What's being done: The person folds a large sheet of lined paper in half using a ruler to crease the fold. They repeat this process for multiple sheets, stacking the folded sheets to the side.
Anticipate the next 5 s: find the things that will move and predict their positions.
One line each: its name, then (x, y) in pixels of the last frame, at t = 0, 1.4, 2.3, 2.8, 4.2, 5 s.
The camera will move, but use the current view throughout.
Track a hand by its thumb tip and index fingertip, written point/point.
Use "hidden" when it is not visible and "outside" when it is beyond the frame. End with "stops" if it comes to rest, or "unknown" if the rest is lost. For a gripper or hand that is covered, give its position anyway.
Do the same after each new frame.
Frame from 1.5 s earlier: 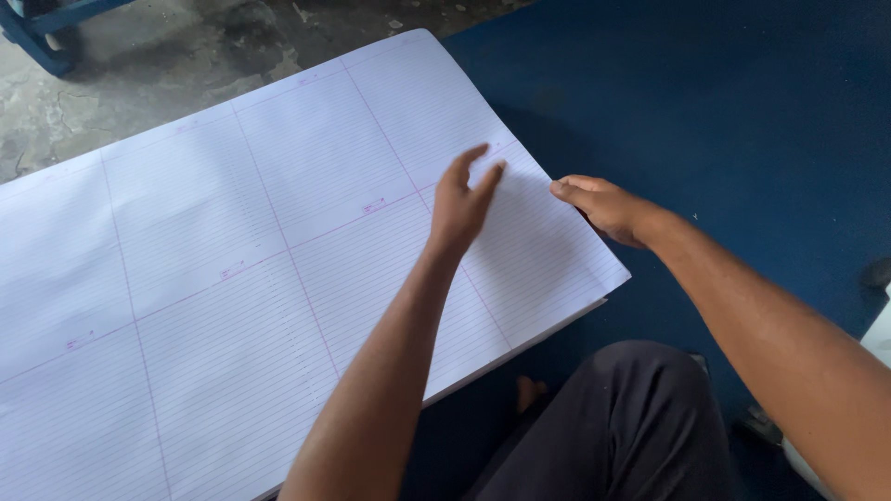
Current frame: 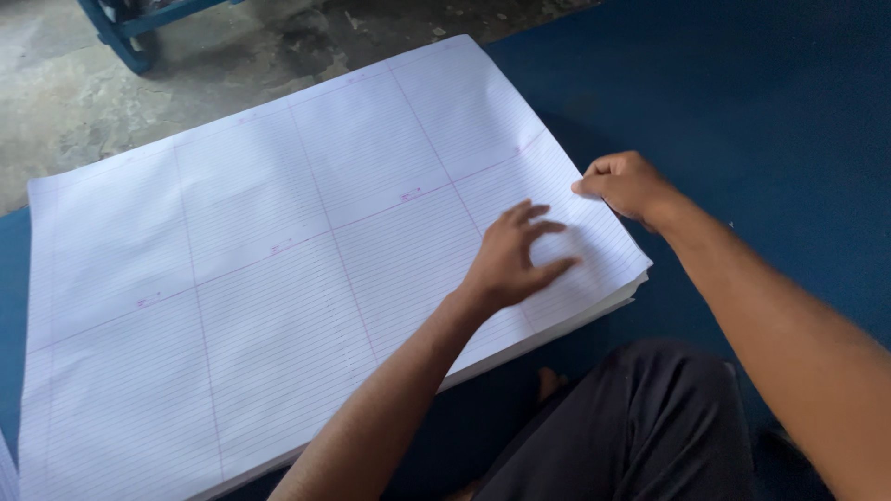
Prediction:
large white lined paper sheets: (331, 234) (273, 258) (192, 291) (159, 303) (147, 306) (159, 302)
left hand: (576, 265)/(557, 230) (222, 271)/(213, 276) (67, 358)/(54, 362) (34, 371)/(22, 377) (18, 375)/(8, 381) (4, 374)/outside
right hand: (575, 188)/(580, 199) (336, 260)/(359, 198) (257, 301)/(283, 231) (232, 308)/(257, 238) (235, 268)/(260, 217) (254, 273)/(255, 235)

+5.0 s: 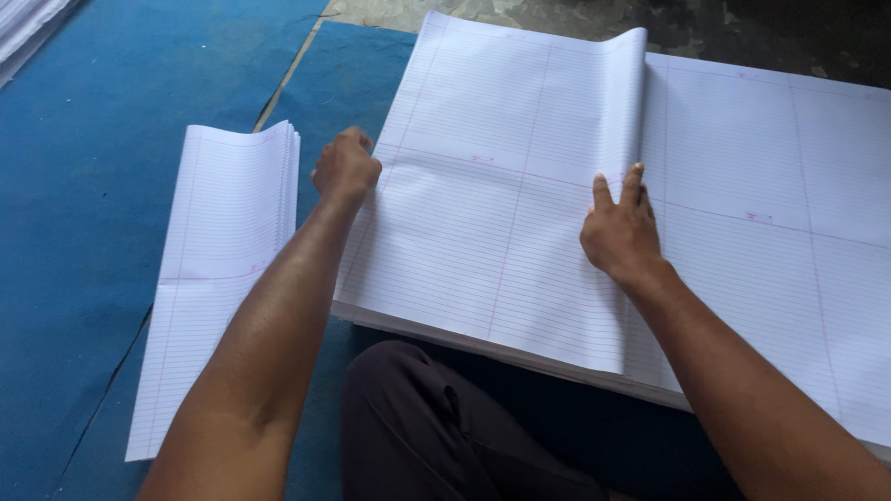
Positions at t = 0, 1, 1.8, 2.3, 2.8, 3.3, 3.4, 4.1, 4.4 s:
short dark brown ruler: hidden hidden hidden hidden outside outside (835, 208) (620, 274) (632, 241)
left hand: (372, 159)/(370, 149) (458, 204)/(461, 146) stops
right hand: (592, 204)/(606, 173) outside outside outside outside outside (847, 246)/(848, 196) (658, 277)/(609, 280) (656, 252)/(619, 251)

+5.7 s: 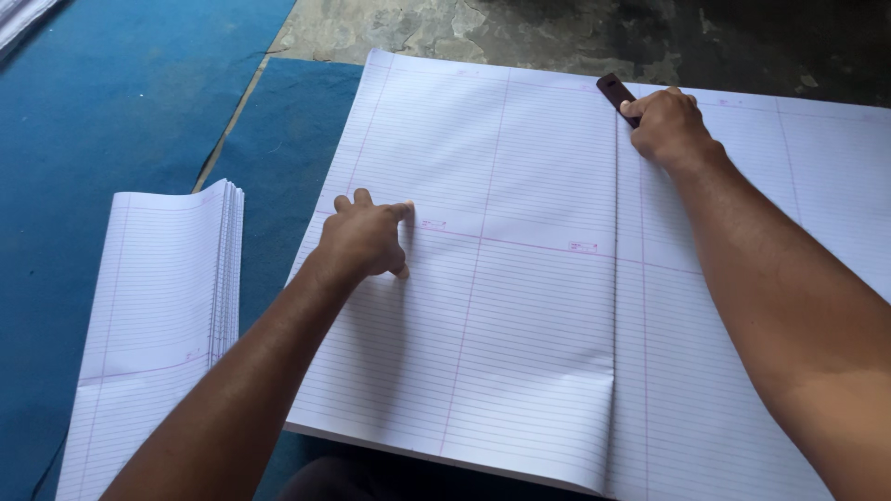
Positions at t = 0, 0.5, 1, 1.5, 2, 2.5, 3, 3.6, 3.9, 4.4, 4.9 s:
large white lined paper sheets: (471, 244) (469, 244) (468, 253) (468, 260) (466, 265) (466, 266) (463, 267) (464, 269) (462, 276) (485, 269) (572, 283)
short dark brown ruler: (626, 109) (622, 111) (608, 220) (618, 371) (609, 497) outside (766, 366) (786, 377) stops
left hand: (404, 277)/(406, 210) (402, 276)/(404, 209) (401, 286)/(403, 217) (402, 293)/(406, 222) (403, 296)/(405, 227) (402, 295)/(400, 229) (401, 295)/(395, 235) (399, 299)/(388, 241) (400, 299)/(380, 245) (358, 260)/(334, 248) (404, 262)/(402, 258)
right hand: (636, 135)/(623, 107) (638, 142)/(623, 114) (638, 248)/(604, 223) (652, 390)/(618, 375) outside/(613, 500) outside (789, 426)/(775, 372) (677, 339)/(693, 308) (605, 302)/(631, 291) (637, 279)/(639, 274) (752, 289)/(752, 284)

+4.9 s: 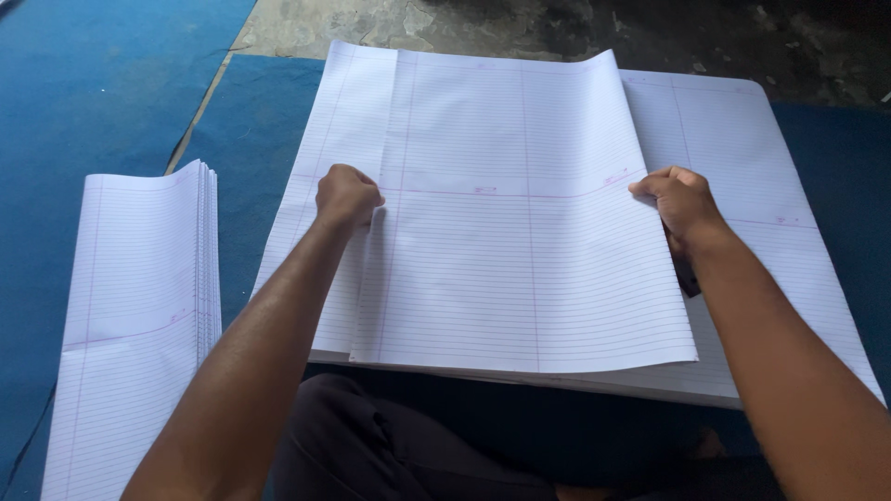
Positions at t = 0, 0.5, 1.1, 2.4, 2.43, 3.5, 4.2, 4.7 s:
large white lined paper sheets: (512, 199) (485, 197) (470, 193) (450, 194) stops
short dark brown ruler: (684, 267) (684, 267) (684, 267) (684, 267) (684, 267) (684, 267) (656, 250) (634, 236)
left hand: (379, 197)/(377, 195) (384, 191)/(389, 190) (383, 193)/(387, 189) (393, 186)/(386, 188) (393, 186)/(385, 188) (389, 191)/(385, 193) (422, 198)/(416, 182) (438, 214)/(437, 174)
right hand: (635, 185)/(637, 185) (558, 204)/(546, 175) (477, 213)/(517, 159) unknown

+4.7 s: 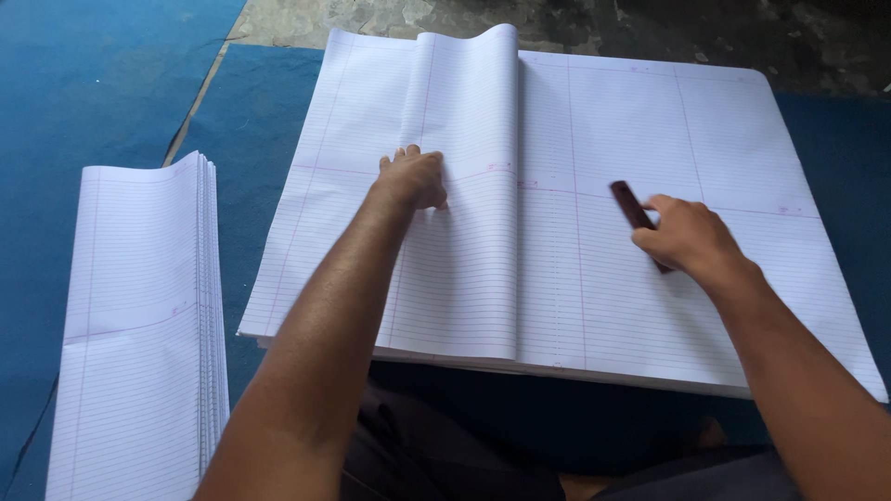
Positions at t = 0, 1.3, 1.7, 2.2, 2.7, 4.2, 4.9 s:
short dark brown ruler: (642, 225) (517, 208) (517, 158) (514, 112) (515, 69) (529, 96) (518, 203)
left hand: (442, 205)/(441, 164) (442, 203)/(459, 163) (442, 199)/(462, 156) (436, 194)/(459, 154) (436, 185)/(460, 149) (439, 191)/(463, 149) (453, 204)/(446, 152)
right hand: (642, 243)/(646, 217) (534, 226)/(505, 220) (531, 179)/(508, 170) (530, 134)/(509, 124) (523, 94)/(513, 81) (542, 119)/(529, 101) (542, 216)/(523, 208)

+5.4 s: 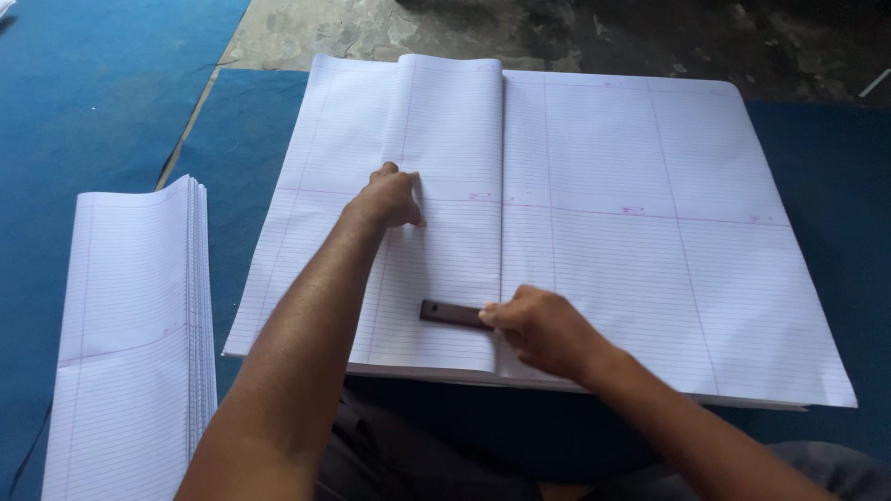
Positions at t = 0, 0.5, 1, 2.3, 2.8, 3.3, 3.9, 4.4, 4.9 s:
large white lined paper sheets: (439, 206) (443, 208) (439, 207) (452, 210) (446, 210) (433, 208) (347, 192) (305, 220) (177, 252)
short dark brown ruler: (469, 317) (473, 377) (638, 252) hidden hidden hidden hidden hidden hidden
left hand: (423, 227)/(417, 176) (424, 228)/(416, 177) (421, 224)/(418, 180) (525, 256)/(480, 242) (509, 239)/(483, 222) (479, 205)/(477, 202) (319, 118)/(319, 117) (251, 197)/(254, 199) (97, 210)/(102, 198)
right hand: (485, 319)/(480, 324) (497, 383)/(489, 377) (656, 282)/(645, 261) (818, 368)/(816, 371) (837, 306)/(851, 299) (697, 234)/(696, 217) (403, 192)/(410, 211) (342, 238)/(363, 232) (214, 250)/(238, 228)

